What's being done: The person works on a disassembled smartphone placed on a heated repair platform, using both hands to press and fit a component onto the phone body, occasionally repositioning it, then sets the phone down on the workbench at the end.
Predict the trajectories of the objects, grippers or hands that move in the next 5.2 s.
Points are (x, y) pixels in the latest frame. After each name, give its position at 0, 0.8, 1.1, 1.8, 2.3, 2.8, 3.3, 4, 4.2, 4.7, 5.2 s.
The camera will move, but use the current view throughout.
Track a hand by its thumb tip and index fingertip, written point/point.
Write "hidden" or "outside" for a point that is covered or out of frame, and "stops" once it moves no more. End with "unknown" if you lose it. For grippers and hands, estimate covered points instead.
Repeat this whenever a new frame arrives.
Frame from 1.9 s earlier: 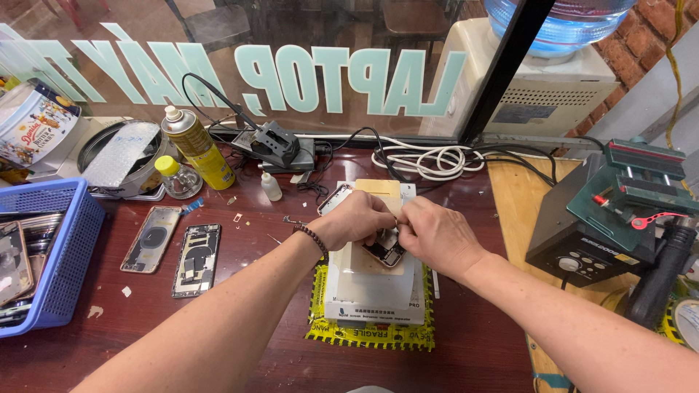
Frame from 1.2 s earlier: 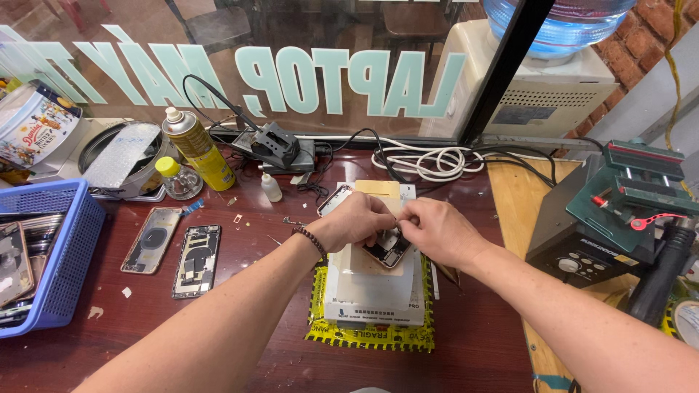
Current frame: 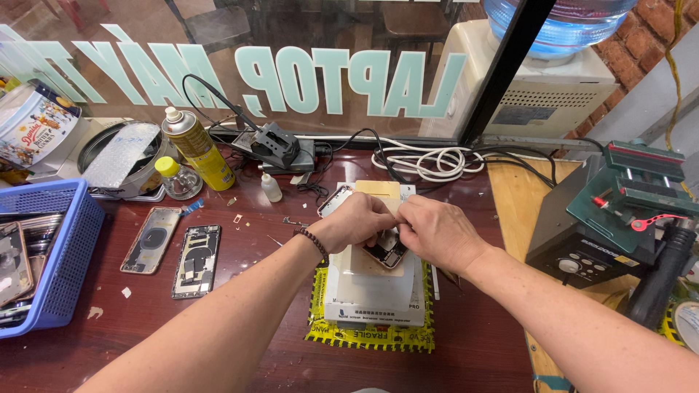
left hand: (398, 220)/(391, 231) (394, 221)/(390, 230) (396, 221)/(389, 231) (397, 219)/(387, 231) (397, 219)/(390, 230) (395, 220)/(389, 230) (388, 211)/(389, 226) (396, 222)/(391, 229) stops

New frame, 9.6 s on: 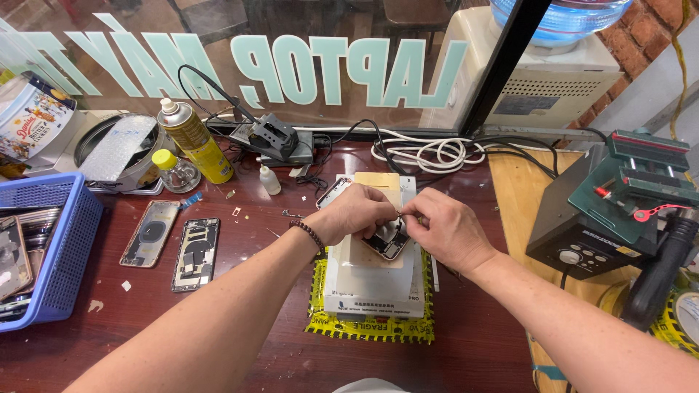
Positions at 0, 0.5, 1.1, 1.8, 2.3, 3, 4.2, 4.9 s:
right hand: (408, 218)/(408, 214) (407, 216)/(407, 214) (403, 218)/(402, 215) (403, 215)/(403, 211) (404, 216)/(401, 211) (406, 213)/(405, 209) (401, 211)/(401, 207) (402, 204)/(400, 213)

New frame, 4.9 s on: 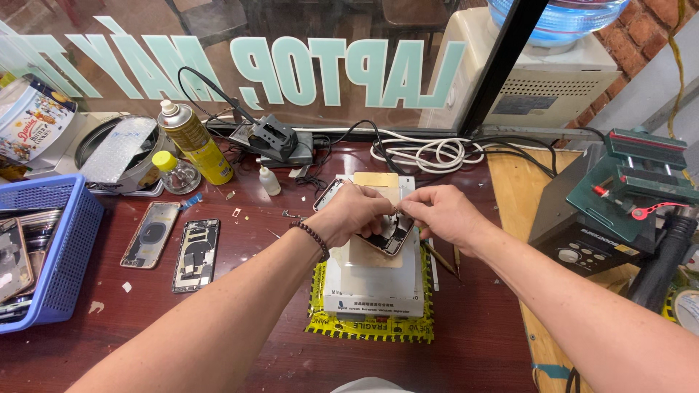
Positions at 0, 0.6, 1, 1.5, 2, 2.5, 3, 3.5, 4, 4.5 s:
right hand: (402, 204)/(400, 213) (408, 213)/(400, 205) (403, 214)/(398, 207) (402, 213)/(400, 209) (402, 213)/(402, 209) (403, 210)/(402, 207) (404, 212)/(405, 208) (405, 216)/(405, 211) stops

